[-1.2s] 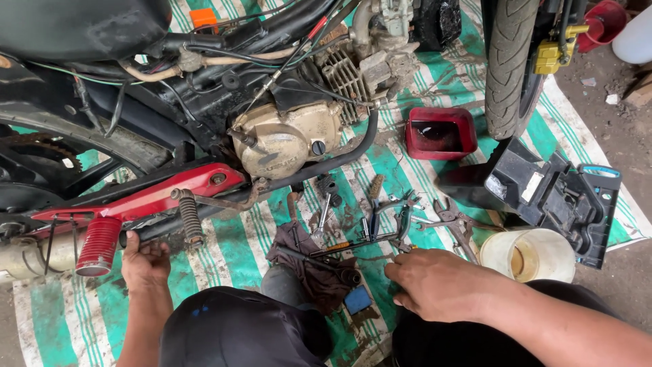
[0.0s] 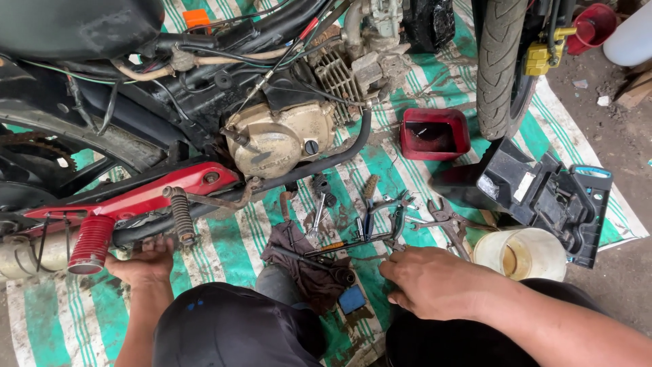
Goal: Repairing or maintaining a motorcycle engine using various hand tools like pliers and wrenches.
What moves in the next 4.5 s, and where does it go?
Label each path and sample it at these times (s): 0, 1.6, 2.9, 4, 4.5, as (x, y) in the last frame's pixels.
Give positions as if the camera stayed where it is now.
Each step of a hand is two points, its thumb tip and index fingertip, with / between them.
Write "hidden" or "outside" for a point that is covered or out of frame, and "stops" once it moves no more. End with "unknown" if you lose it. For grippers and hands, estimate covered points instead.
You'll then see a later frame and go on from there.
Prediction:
left hand: (101, 255)/(134, 239) (220, 281)/(228, 270) (345, 89)/(350, 74) (353, 257)/(354, 230) (326, 223)/(327, 206)
right hand: (397, 298)/(396, 281) (400, 253)/(402, 243) (387, 104)/(388, 98) (370, 123)/(372, 118) (370, 121)/(370, 115)

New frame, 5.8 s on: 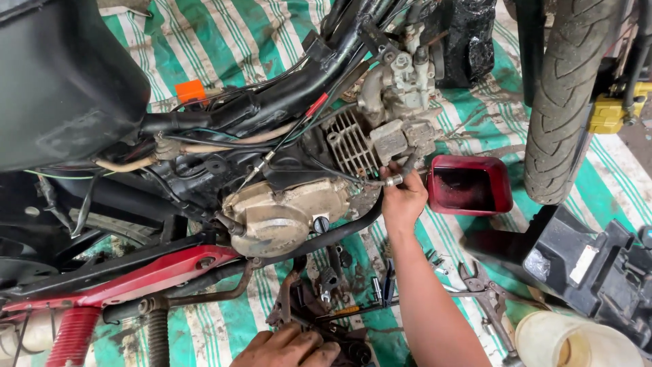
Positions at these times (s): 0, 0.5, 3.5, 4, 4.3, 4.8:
green-handled pliers: hidden hidden (434, 293) (434, 293) (434, 293) (424, 271)
left hand: (316, 364)/(334, 346) outside/(327, 339) outside outside outside outside
right hand: (383, 173)/(388, 168) (407, 175)/(410, 167) (442, 202)/(441, 188) (462, 304)/(460, 297) (443, 297)/(448, 284) (405, 271)/(417, 276)

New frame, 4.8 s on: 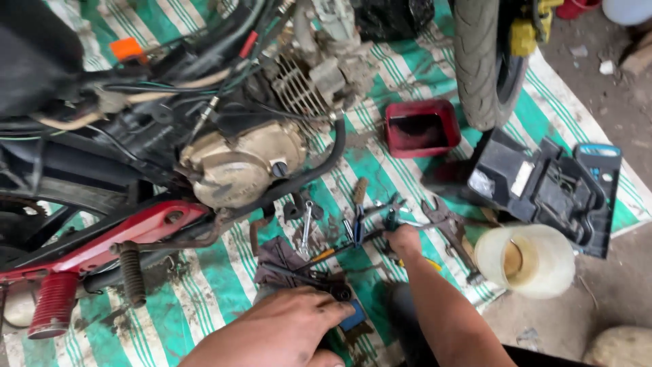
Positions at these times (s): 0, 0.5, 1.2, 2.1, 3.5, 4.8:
green-handled pliers: (393, 219) (370, 206) hidden (336, 159) (384, 201) (325, 116)
metal spark plug cap with black cable: (332, 117) (332, 117) (342, 126) (326, 163) hidden hidden
left hand: outside/(347, 312) (359, 336)/(368, 293) (334, 250)/(329, 220) (316, 217)/(315, 187) (306, 159)/(307, 157) (316, 139)/(316, 134)
right hand: (386, 236)/(399, 240) (397, 216)/(388, 204) (368, 101)/(359, 117) (368, 155)/(367, 158) (391, 218)/(400, 222) (361, 160)/(361, 131)

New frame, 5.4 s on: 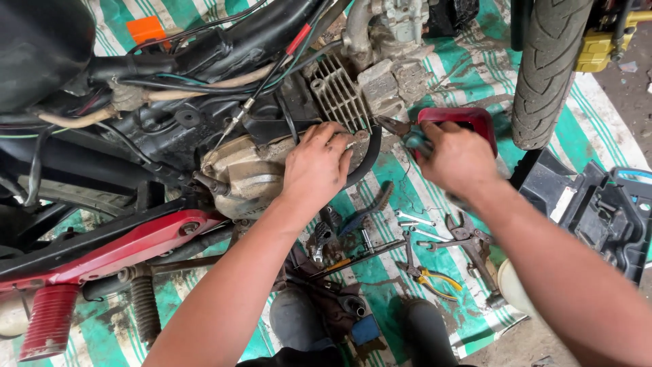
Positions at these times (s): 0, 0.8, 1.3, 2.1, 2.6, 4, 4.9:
green-handled pliers: (412, 137) (421, 156) (401, 153) (415, 108) (416, 101) (422, 134) (424, 138)
left hand: (351, 150)/(349, 141) (355, 148)/(353, 138) (354, 152)/(352, 142) (347, 152)/(348, 140) (346, 156)/(347, 142) (379, 137)/(383, 140) (383, 130)/(384, 142)
right hand: (425, 156)/(424, 126) (429, 184)/(423, 181) (406, 179)/(409, 142) (453, 119)/(431, 90) (461, 116)/(446, 91) (444, 148)/(440, 121) (442, 156)/(437, 143)

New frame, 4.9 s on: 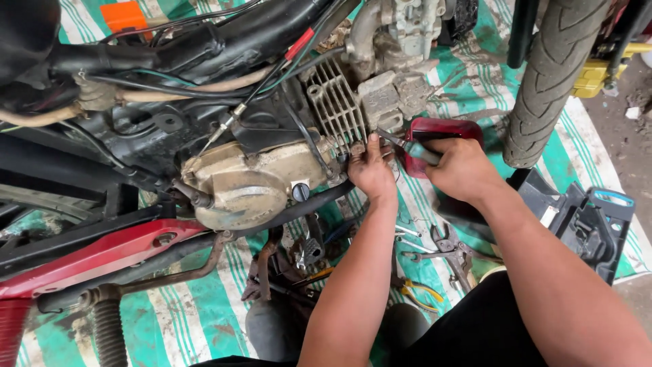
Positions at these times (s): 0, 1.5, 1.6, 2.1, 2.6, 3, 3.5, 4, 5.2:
green-handled pliers: (412, 149) (396, 156) (396, 156) (406, 155) (411, 142) (407, 142) (411, 174) (379, 176) (384, 167)
left hand: (371, 136)/(372, 149) (387, 137)/(384, 141) (387, 136)/(385, 138) (396, 128)/(394, 138) (390, 127)/(408, 123) (374, 145)/(377, 143) (372, 150)/(362, 151) (370, 148)/(375, 156) (385, 150)/(382, 154)
right hand: (429, 169)/(424, 155) (405, 181)/(407, 180) (406, 179)/(406, 177) (406, 173)/(408, 162) (436, 158)/(441, 148) (424, 167)/(439, 152) (410, 204)/(412, 200) (385, 201)/(381, 188) (395, 196)/(385, 177)

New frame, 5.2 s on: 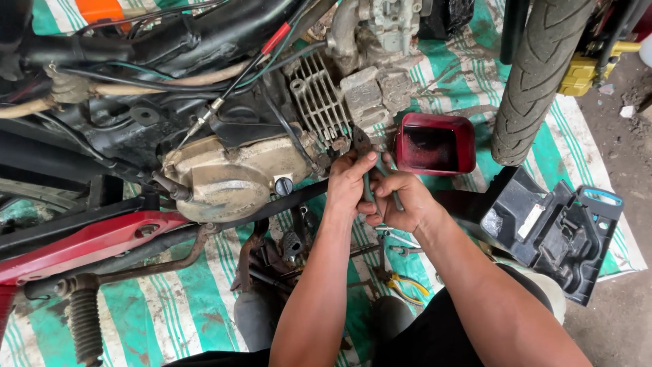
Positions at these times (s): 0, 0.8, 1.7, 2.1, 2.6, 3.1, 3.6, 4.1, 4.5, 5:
green-handled pliers: (373, 166) (390, 161) (388, 159) (381, 158) (383, 155) (383, 152) (386, 152) (399, 166) (389, 155) (385, 156)
left hand: (376, 149)/(374, 153) (373, 141)/(368, 136) (369, 142)/(356, 125) (361, 143)/(360, 140) (377, 137)/(369, 136) (384, 135)/(385, 130) (383, 133)/(389, 130) (389, 142)/(393, 140) (389, 134)/(386, 134) (385, 139)/(385, 131)
right hand: (383, 196)/(373, 176) (389, 193)/(389, 187) (396, 182)/(382, 169) (399, 182)/(382, 173) (406, 170)/(384, 163) (391, 158)/(380, 164) (386, 162)/(389, 166) (396, 189)/(398, 187) (386, 178)/(384, 172) (376, 175)/(381, 156)

